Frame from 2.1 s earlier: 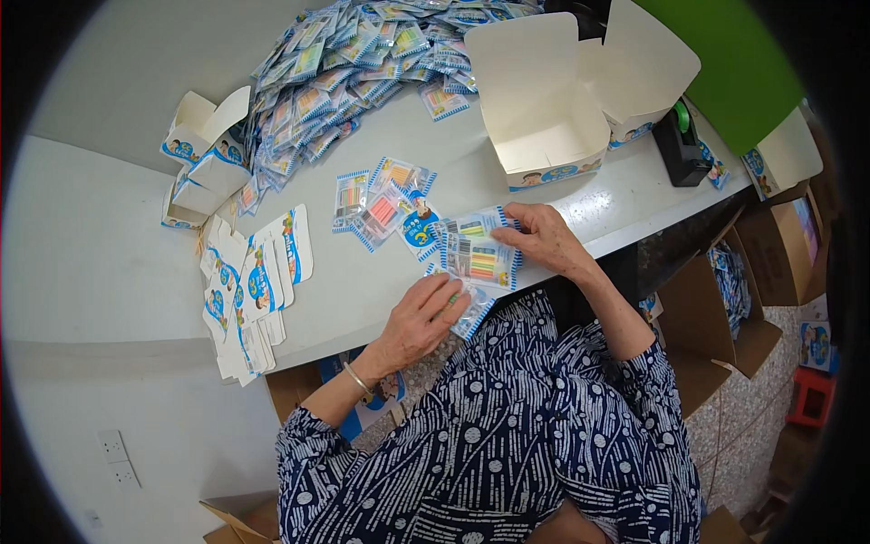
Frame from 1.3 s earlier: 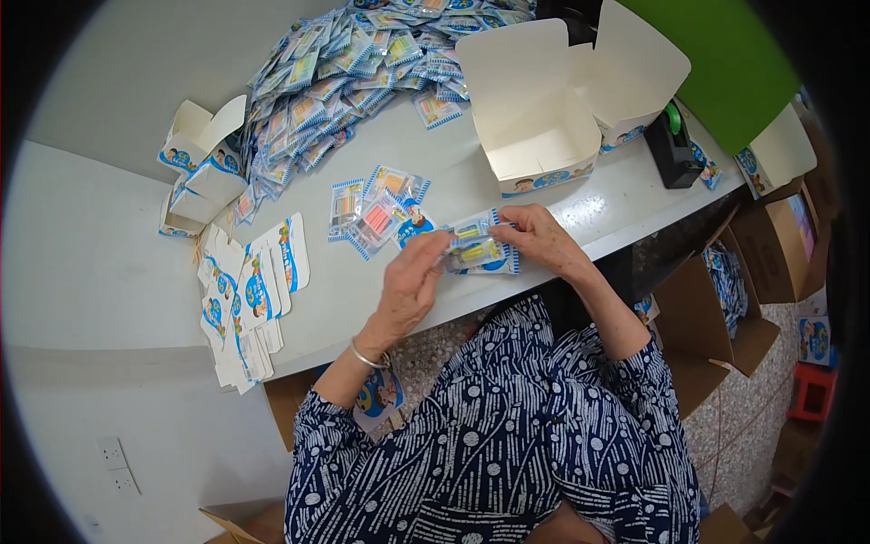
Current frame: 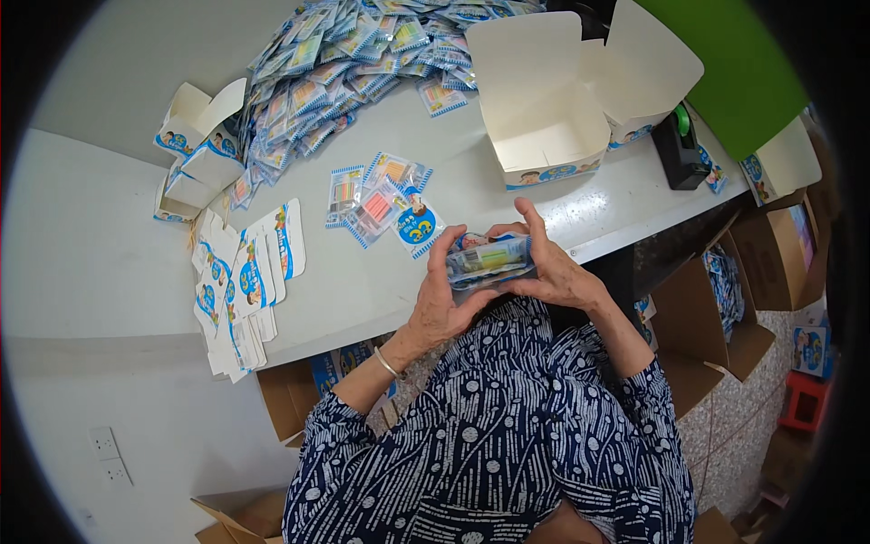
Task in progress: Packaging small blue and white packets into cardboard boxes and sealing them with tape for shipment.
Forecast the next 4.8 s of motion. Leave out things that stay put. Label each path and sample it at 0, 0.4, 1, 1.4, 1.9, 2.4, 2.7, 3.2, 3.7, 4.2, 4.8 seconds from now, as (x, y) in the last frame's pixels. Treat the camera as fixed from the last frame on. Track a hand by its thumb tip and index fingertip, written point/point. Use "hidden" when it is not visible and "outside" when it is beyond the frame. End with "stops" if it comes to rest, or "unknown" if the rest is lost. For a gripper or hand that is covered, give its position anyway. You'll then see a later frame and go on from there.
stack of blue and white packets: (489, 261) (492, 270) (465, 281) (463, 275) (463, 277) (462, 276) (460, 277) (461, 271) (459, 277) stops
packet with blue cartoon logo: (417, 224) (417, 224) (417, 224) (406, 217) (402, 204) (412, 221) (411, 221) (463, 259) hidden hidden hidden
packet with pink sticks: (377, 208) (377, 208) (377, 208) (377, 208) (377, 208) (377, 208) (377, 208) (377, 208) (356, 224) (340, 188) (391, 193)
packet with multicolored sticks: (345, 192) (345, 192) (345, 192) (345, 192) (345, 192) (345, 192) (345, 192) (345, 192) (345, 192) (353, 196) (385, 201)
left hand: (489, 292)/(455, 229) (480, 296)/(456, 244) (433, 253)/(407, 214) (411, 241)/(404, 221) (415, 231)/(409, 216) (393, 217)/(406, 187) (396, 208)/(398, 194) (432, 265)/(434, 254) (360, 223)/(351, 215) (338, 182)/(325, 177) (393, 208)/(393, 167)
right hand: (509, 290)/(519, 199) (508, 290)/(527, 193) (488, 286)/(473, 263) (484, 287)/(475, 261) (479, 289)/(473, 263) (479, 288)/(476, 260) (479, 290)/(476, 262) (478, 285)/(475, 225) (483, 291)/(470, 257) stops

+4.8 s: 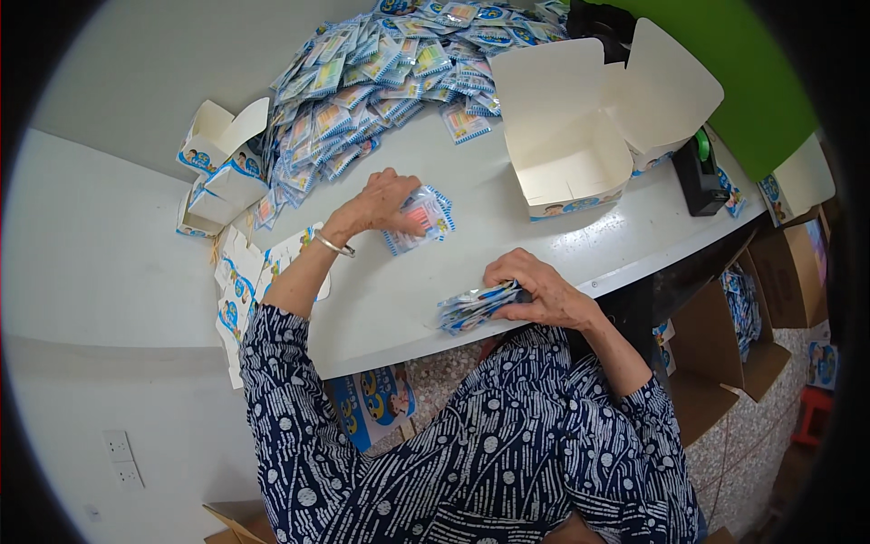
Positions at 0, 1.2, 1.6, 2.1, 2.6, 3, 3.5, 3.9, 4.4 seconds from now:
stack of blue and white packets: (478, 307) (486, 273) (485, 276) (486, 272) (484, 274) (490, 268) (490, 290) stops
packet with orange and pink sticks: (465, 122) (466, 122) (451, 166) (432, 223) (434, 206) stops
packet with blue cartoon logo: hidden hidden hidden (470, 190) (476, 224) (495, 240) hidden hidden hidden
packet with orange sticks: hidden hidden hidden hidden hidden hidden hidden (329, 124) (422, 199)
left hand: (419, 234)/(419, 192) (478, 130)/(462, 118) (479, 139)/(471, 131) (448, 189)/(434, 176) (472, 221)/(467, 204) (468, 246)/(471, 232) (401, 179)/(391, 161) (339, 140)/(333, 119) (377, 151)/(369, 134)
right hand: (500, 320)/(492, 286) (502, 292)/(503, 246) (500, 294)/(502, 250) (502, 291)/(502, 247) (500, 290)/(508, 244) (498, 299)/(515, 222) (503, 310)/(500, 260) stops

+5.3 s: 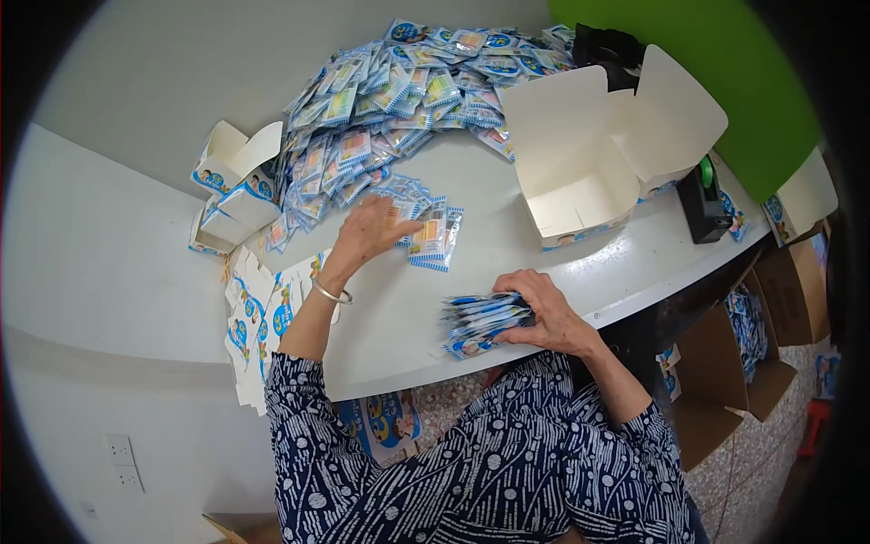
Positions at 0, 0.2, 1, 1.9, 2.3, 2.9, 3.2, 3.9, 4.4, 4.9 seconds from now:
small bunch of blue-edged packets: (404, 212) (395, 222) (363, 240) (402, 206) (345, 217) (368, 205) (395, 204) (407, 187) (479, 276) hidden
left hand: (401, 223)/(388, 199) (392, 237)/(396, 201) (364, 235)/(353, 224) (401, 203)/(382, 193) (346, 213)/(348, 204) (376, 196)/(371, 186) (400, 200)/(387, 203) (414, 207)/(403, 172) (465, 286)/(469, 243) (457, 265)/(466, 266)

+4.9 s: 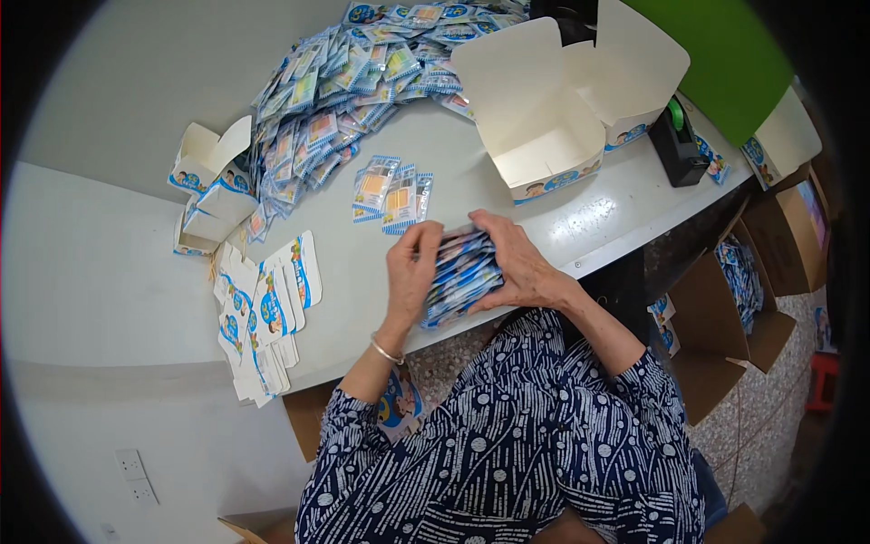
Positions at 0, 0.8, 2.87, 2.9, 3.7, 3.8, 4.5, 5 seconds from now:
stack of blue and white packets: (459, 276) (472, 257) (508, 135) stops
open white cardboard box: (534, 125) (534, 125) (492, 120) (491, 119) (522, 109) stops
stack of blue and white packets: (394, 194) (394, 194) (394, 194) (394, 194) (409, 196) (426, 201) (443, 227) (450, 234)
left hand: (429, 229)/(439, 230) (460, 296)/(453, 226) (409, 151)/(401, 129) (397, 165)/(387, 143) (443, 221)/(407, 191) (455, 231)/(416, 193) (438, 253)/(433, 211) (435, 249)/(434, 221)
right hand: (473, 308)/(473, 218) (517, 257)/(535, 188) (552, 162)/(564, 180) (554, 157)/(565, 174) (466, 209)/(463, 226) (464, 208)/(462, 220) (478, 243)/(465, 205) (479, 248)/(474, 226)

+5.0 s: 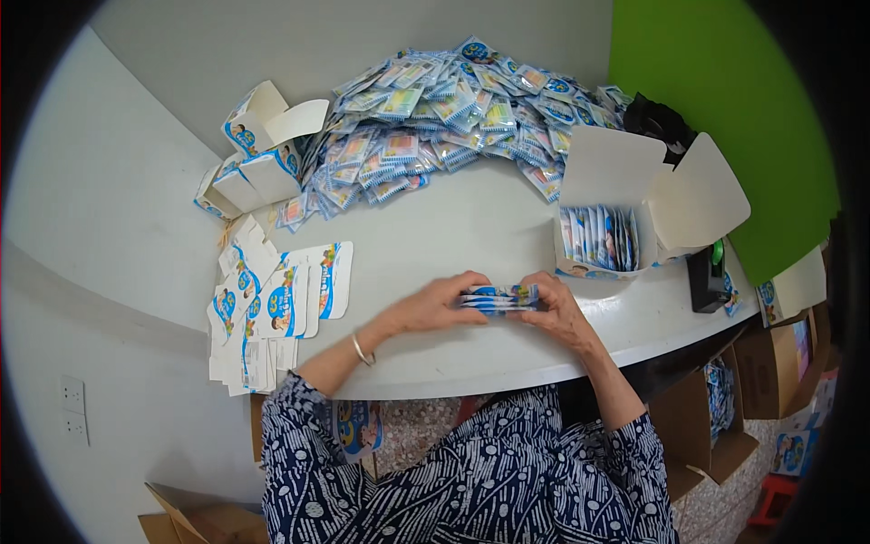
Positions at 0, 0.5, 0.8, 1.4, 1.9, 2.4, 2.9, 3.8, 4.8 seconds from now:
stack of blue and white packets: (499, 298) (494, 301) (496, 299) (495, 307) (493, 309) (496, 306) (497, 306) (519, 306) (515, 315)
packet with yellow sticks: hidden hidden (444, 205) (442, 218) (500, 257) (484, 251) (482, 282) hidden hidden
left hand: (475, 306)/(481, 279) (377, 179)/(375, 160) (432, 256)/(443, 229) (439, 219)/(420, 210) (500, 255)/(483, 241) (479, 249)/(475, 248) (475, 286)/(474, 269) (483, 281)/(491, 280) (489, 340)/(485, 315)
right hand: (515, 318)/(517, 296) (507, 320)/(508, 295) (508, 319)/(505, 291) (506, 322)/(502, 295) (507, 323)/(501, 296) (509, 323)/(503, 292) (515, 312)/(521, 270) (518, 331)/(528, 279) (527, 336)/(526, 292)

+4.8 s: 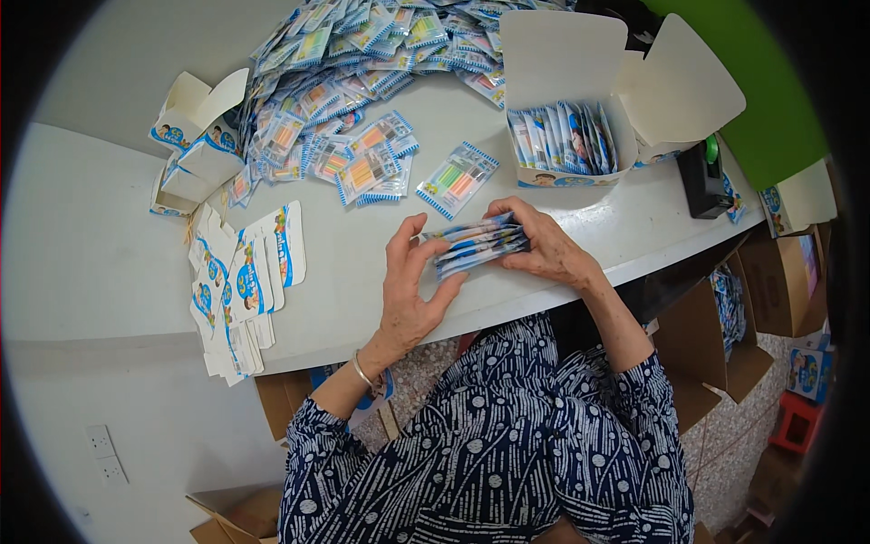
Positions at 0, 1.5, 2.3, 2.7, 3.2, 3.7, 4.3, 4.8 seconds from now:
packet with green and orange sticks: (457, 180) (377, 188) (450, 226) hidden hidden hidden hidden hidden
packet with blue cartoon logo: hidden hidden hidden (359, 119) (450, 197) (459, 212) hidden hidden
left hand: (457, 276)/(445, 249) (367, 175)/(360, 169) (427, 181)/(429, 171) (383, 127)/(364, 117) (448, 200)/(451, 180) (442, 202)/(448, 195) (446, 229)/(466, 217) (398, 174)/(364, 158)
right hand: (502, 263)/(492, 214) (500, 270)/(491, 231) (498, 267)/(493, 203) (495, 270)/(490, 211) (494, 269)/(488, 212) (496, 270)/(492, 215) (498, 271)/(496, 192) (496, 272)/(492, 216)

